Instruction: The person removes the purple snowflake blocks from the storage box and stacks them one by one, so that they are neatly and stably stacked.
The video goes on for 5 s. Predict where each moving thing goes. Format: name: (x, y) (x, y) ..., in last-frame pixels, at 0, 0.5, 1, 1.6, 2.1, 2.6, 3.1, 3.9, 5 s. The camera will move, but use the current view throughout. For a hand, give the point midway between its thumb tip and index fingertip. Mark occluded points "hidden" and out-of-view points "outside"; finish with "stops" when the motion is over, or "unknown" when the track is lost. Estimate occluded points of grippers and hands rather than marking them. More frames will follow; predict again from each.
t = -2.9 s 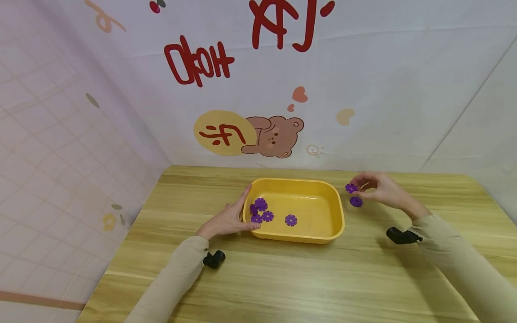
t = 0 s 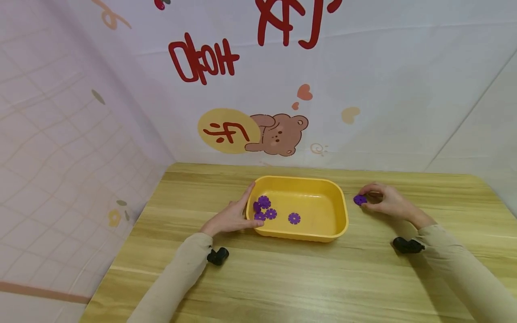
right hand: (363, 203) (361, 195) (344, 174) (316, 176) (295, 190) (283, 199) (275, 207) (272, 214) (272, 207)

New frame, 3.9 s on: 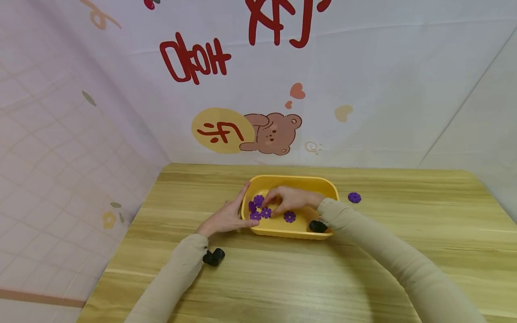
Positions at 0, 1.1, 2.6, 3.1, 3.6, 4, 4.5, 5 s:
purple snowflake block: (266, 213) (266, 203) (293, 177) (310, 177) (326, 174) (338, 175) (349, 179) (354, 189)
right hand: (267, 213) (267, 206) (293, 180) (309, 179) (326, 176) (339, 175) (350, 180) (355, 190)

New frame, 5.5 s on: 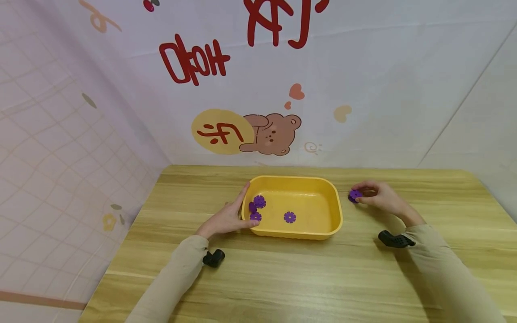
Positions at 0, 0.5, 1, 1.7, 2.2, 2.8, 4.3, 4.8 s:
right hand: (357, 195) (356, 197) (356, 197) (357, 196) (355, 187) (323, 172) (287, 208) (289, 217)

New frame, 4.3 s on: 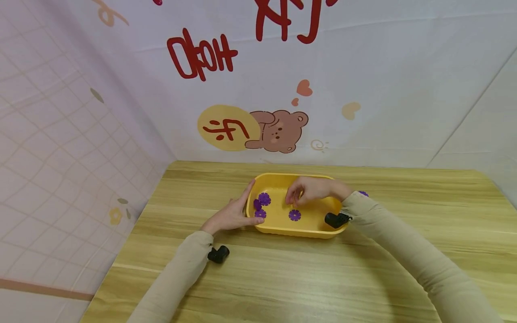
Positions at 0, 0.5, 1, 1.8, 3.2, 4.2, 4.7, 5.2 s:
purple snowflake block: (295, 214) (294, 215) (288, 213) (285, 210) (290, 216) (290, 199) (300, 188) (318, 176)
right hand: (292, 206) (295, 215) (291, 214) (286, 212) (290, 219) (291, 203) (302, 191) (320, 179)

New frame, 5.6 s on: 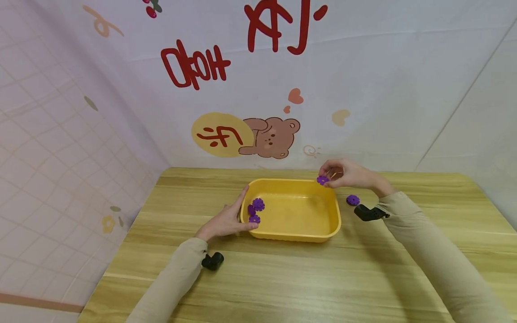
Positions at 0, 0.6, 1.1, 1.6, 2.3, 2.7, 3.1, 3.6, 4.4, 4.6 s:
purple snowflake block: (322, 179) (340, 181) (349, 185) (354, 193) (353, 197) stops
right hand: (324, 182) (342, 183) (351, 189) (356, 195) (355, 200) (354, 200) (354, 200) (354, 191) (329, 179) (319, 180)

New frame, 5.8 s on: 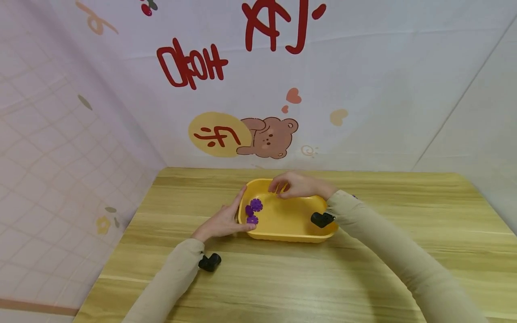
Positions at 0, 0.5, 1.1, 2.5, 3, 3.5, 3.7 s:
right hand: (273, 195) (260, 201) (252, 208) (251, 215) (252, 212) (252, 207) (253, 205)

